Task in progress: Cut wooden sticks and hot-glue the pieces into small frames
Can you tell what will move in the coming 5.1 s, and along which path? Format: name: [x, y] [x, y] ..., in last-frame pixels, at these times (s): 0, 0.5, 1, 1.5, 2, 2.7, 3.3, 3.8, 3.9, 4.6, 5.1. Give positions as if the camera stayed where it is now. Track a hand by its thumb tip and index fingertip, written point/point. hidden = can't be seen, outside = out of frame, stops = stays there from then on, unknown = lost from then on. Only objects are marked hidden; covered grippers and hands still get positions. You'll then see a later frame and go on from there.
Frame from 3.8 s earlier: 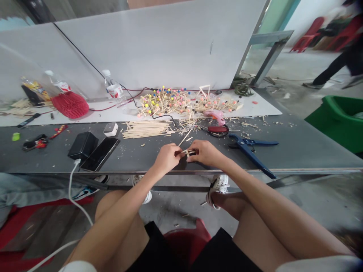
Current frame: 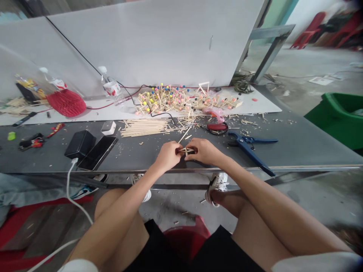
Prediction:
small wooden stick frame: [187, 151] [187, 146] [187, 149] [189, 145] [195, 141] [189, 145] [187, 144] stops
left hand: [181, 152]/[184, 152] [185, 154]/[188, 148] [187, 154]/[191, 155] [175, 143]/[178, 146] [171, 142]/[174, 136] [190, 151]/[194, 149] [189, 149]/[191, 150] [190, 150]/[191, 154] stops
right hand: [186, 158]/[187, 152] [188, 157]/[187, 142] [186, 162]/[187, 143] [188, 156]/[191, 141] [192, 152]/[195, 137] [189, 153]/[190, 140] [196, 149]/[190, 142] [193, 149]/[187, 146] stops

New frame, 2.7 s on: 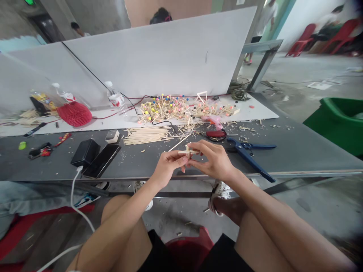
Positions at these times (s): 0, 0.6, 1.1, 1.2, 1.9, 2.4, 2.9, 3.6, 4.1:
left hand: [189, 159]/[193, 156] [188, 156]/[190, 157] [189, 157]/[190, 161] [189, 157]/[190, 161] [189, 157]/[190, 162] [190, 157]/[191, 161] [187, 155]/[190, 155] [183, 156]/[182, 148] [180, 156]/[183, 153]
right hand: [188, 160]/[188, 148] [194, 156]/[188, 149] [191, 156]/[186, 153] [191, 156]/[186, 154] [189, 156]/[186, 154] [189, 156]/[186, 153] [188, 160]/[186, 143] [189, 164]/[186, 147] [190, 167]/[186, 149]

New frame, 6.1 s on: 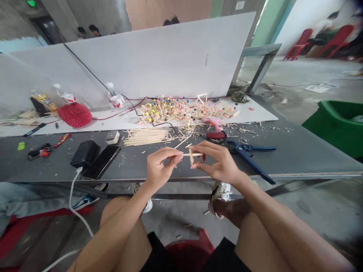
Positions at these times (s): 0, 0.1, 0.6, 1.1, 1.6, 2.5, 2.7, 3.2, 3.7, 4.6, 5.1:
small wooden stick frame: [191, 156] [191, 155] [191, 154] [191, 154] [190, 155] [189, 155] [189, 155] [184, 154] [186, 145] stops
left hand: [181, 158]/[184, 156] [181, 158]/[184, 155] [181, 158]/[182, 151] [181, 158]/[184, 154] [181, 157]/[184, 155] [188, 163]/[188, 148] [189, 163]/[188, 148] [185, 158]/[187, 147] [183, 156]/[183, 151] stops
right hand: [193, 168]/[188, 150] [193, 167]/[188, 149] [192, 167]/[188, 149] [192, 168]/[187, 150] [191, 169]/[187, 151] [191, 165]/[185, 148] [191, 166]/[184, 149] [188, 160]/[185, 150] [192, 148]/[192, 147] stops

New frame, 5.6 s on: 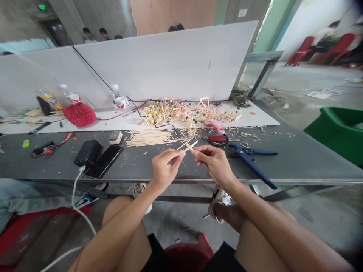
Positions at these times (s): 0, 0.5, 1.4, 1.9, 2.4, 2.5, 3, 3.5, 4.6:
left hand: [183, 155]/[185, 154] [183, 156]/[186, 155] [182, 156]/[186, 150] [183, 155]/[185, 151] [184, 155]/[184, 151] [186, 156]/[185, 150] [183, 154]/[185, 154] [191, 159]/[186, 148] [189, 155]/[188, 153]

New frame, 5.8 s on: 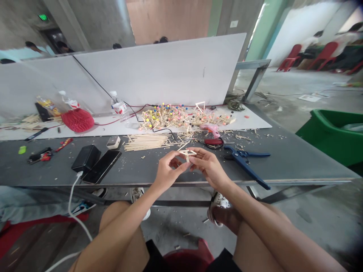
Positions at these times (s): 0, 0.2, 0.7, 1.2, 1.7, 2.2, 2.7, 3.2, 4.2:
small wooden stick frame: [187, 154] [189, 156] [189, 156] [175, 148] [174, 147] [172, 147] [174, 156] [177, 168] [178, 168]
pink hot glue gun: [212, 129] [212, 129] [212, 129] [212, 129] [212, 129] [217, 118] [219, 117] [218, 126] [212, 135]
long wooden stick: [183, 147] [183, 147] [183, 147] [183, 147] [183, 147] [183, 147] [183, 147] [183, 147] [174, 146]
left hand: [190, 163]/[188, 157] [191, 165]/[188, 154] [193, 167]/[188, 153] [180, 154]/[177, 145] [179, 151]/[176, 144] [176, 153]/[174, 145] [178, 162]/[175, 160] [176, 176]/[176, 165] [162, 149]/[167, 151]
right hand: [191, 158]/[188, 151] [191, 157]/[188, 150] [190, 157]/[190, 149] [205, 144]/[204, 140] [212, 133]/[217, 132] [218, 127]/[221, 122] [210, 131]/[219, 128] [213, 137]/[217, 138] [190, 142]/[188, 141]

